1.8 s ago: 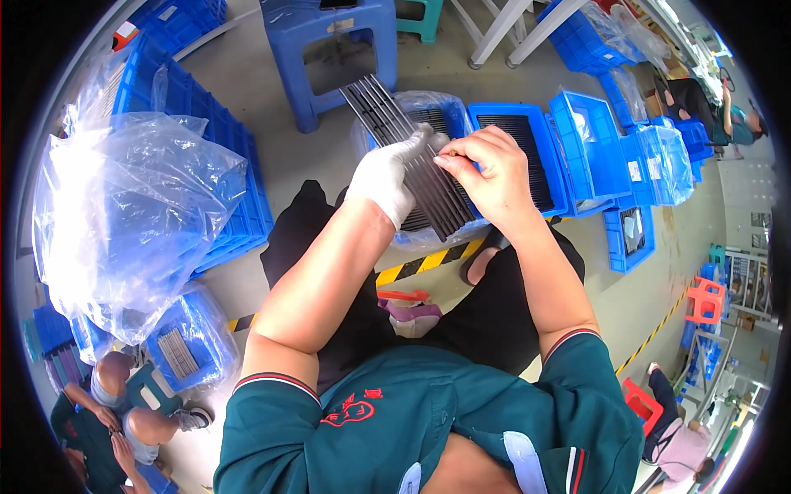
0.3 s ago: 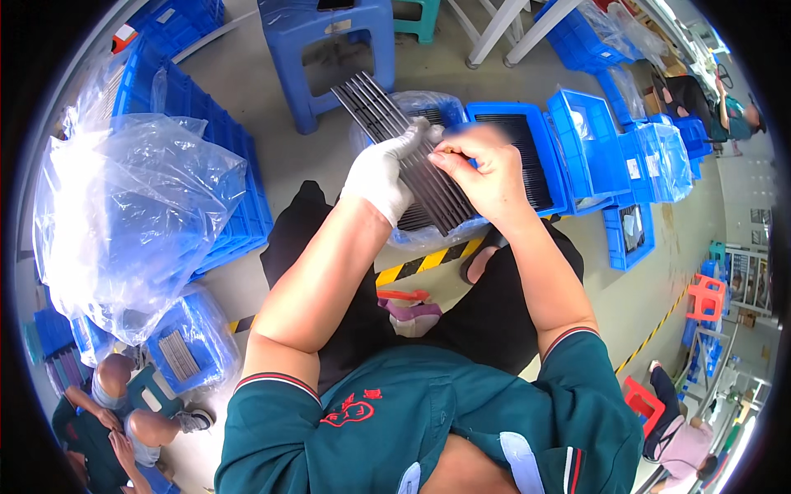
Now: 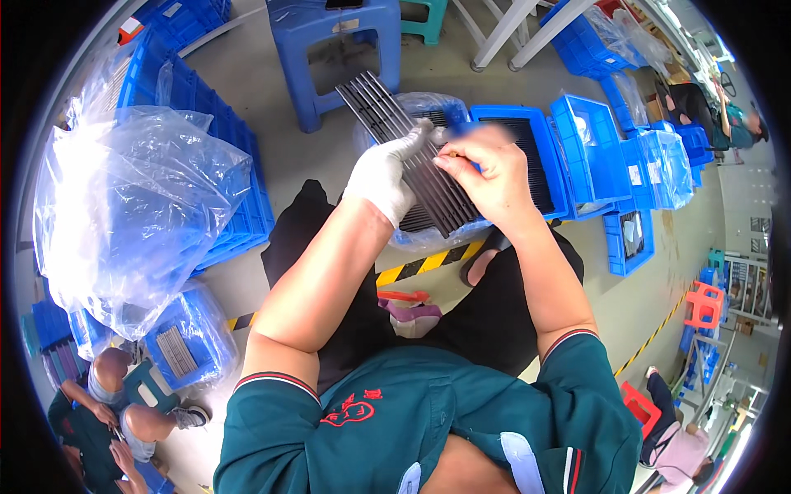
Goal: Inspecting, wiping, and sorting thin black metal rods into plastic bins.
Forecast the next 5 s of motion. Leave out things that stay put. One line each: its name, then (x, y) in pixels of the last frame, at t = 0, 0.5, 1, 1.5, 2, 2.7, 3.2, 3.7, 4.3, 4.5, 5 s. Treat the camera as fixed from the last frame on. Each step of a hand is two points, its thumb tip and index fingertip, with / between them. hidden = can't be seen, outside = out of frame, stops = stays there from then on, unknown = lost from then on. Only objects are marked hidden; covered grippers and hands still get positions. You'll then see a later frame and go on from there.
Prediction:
bundle of thin black metal rods: (409, 153) (411, 152) (405, 151) (407, 149) (409, 149) (409, 150) (407, 148) (406, 149) (407, 148) (403, 149) (388, 165)
small thin white-tipped pick tool: (436, 156) hidden hidden hidden (433, 156) (430, 160) (429, 160) (427, 160) (429, 159) (453, 176) (508, 222)
left hand: (415, 127)/(426, 124) (420, 128)/(432, 124) (418, 127)/(428, 123) (422, 123)/(436, 121) (416, 124)/(432, 117) (423, 126)/(440, 121) (421, 125)/(438, 121) (418, 124)/(436, 118) (418, 123)/(434, 117) (416, 124)/(433, 118) (422, 155)/(431, 154)
right hand: (441, 162)/(449, 155) (444, 163)/(450, 157) (432, 173)/(440, 165) (437, 167)/(442, 161) (435, 163)/(441, 155) (433, 169)/(441, 158) (430, 169)/(435, 162) (429, 171)/(434, 162) (432, 169)/(437, 159) (425, 176)/(430, 166) (448, 193)/(456, 188)

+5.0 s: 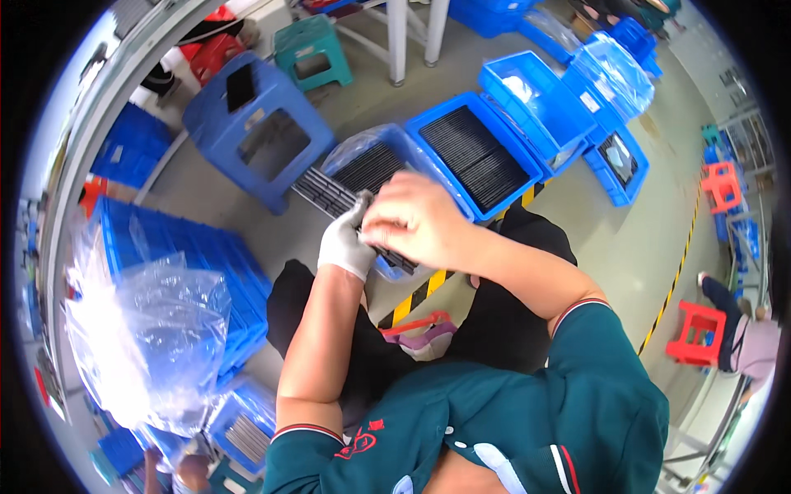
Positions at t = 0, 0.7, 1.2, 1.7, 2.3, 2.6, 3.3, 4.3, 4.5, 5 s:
bundle of thin black metal rods: (355, 219) (455, 199) (476, 171) hidden hidden hidden hidden hidden hidden hidden
small thin white-tipped pick tool: (458, 229) (542, 254) (593, 252) (601, 234) (602, 236) hidden hidden (554, 253) (551, 253) (543, 250)
left hand: (379, 197)/(387, 193) (467, 194)/(466, 197) (486, 171)/(484, 171) (492, 164)/(485, 156) (490, 172)/(484, 164) (485, 169)/(484, 166) (487, 162)/(484, 156) (404, 232)/(395, 216) (402, 222)/(393, 205) (402, 214)/(400, 201)
right hand: (389, 231)/(394, 224) (546, 265)/(552, 250) (594, 257)/(597, 248) (607, 239)/(605, 232) (607, 241)/(606, 233) (607, 240)/(605, 232) (605, 237)/(602, 232) (553, 264)/(554, 246) (550, 265)/(550, 245) (543, 263)/(542, 242)

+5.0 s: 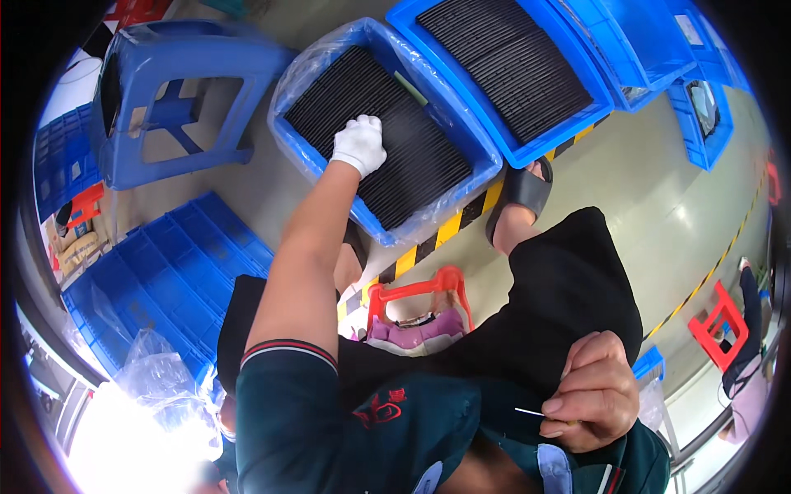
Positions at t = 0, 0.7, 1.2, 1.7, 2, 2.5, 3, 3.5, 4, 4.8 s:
bundle of thin black metal rods: hidden (362, 126) (336, 211) (244, 312) (221, 330) (201, 348) (272, 347) (334, 373) (336, 372) (338, 366)
small thin white-tipped pick tool: (539, 414) (537, 411) (521, 337) (472, 291) (442, 276) (368, 241) (266, 192) hidden hidden hidden
left hand: (376, 145)/(371, 127) (369, 136)/(371, 128) (320, 209)/(323, 157) (209, 307)/(189, 283) (178, 330)/(161, 310) (200, 418)/(146, 327) (271, 368)/(274, 298) (338, 409)/(391, 348) (338, 406)/(386, 350) (344, 409)/(384, 331)
right hand: (526, 435)/(543, 407) (527, 422)/(544, 400) (541, 337)/(539, 333) (469, 302)/(463, 274) (324, 323)/(310, 291) (334, 358)/(314, 328) (241, 219)/(238, 157) (251, 334)/(242, 264) (249, 324)/(238, 257) (253, 311)/(240, 240)

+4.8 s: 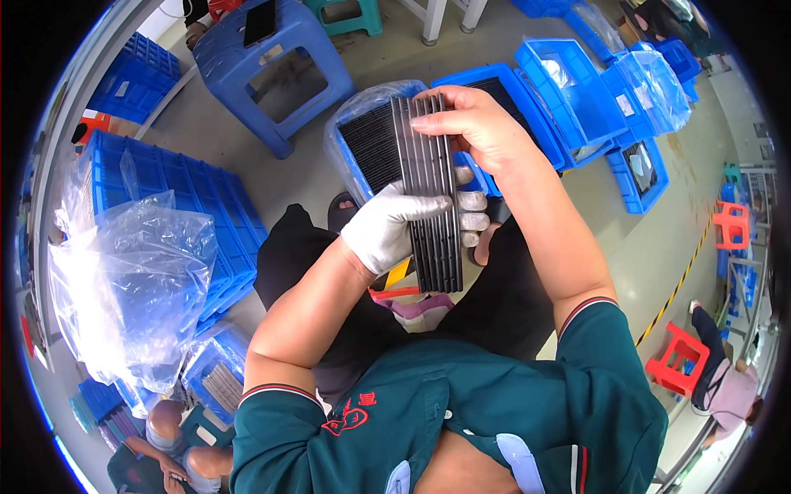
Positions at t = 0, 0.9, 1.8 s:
bundle of thin black metal rods: (429, 195) (418, 187) (400, 180)
left hand: (446, 197)/(465, 172) (436, 186)/(453, 164) (424, 180)/(435, 151)
right hand: (414, 124)/(410, 105) (413, 114)/(410, 105) (436, 90)/(424, 87)

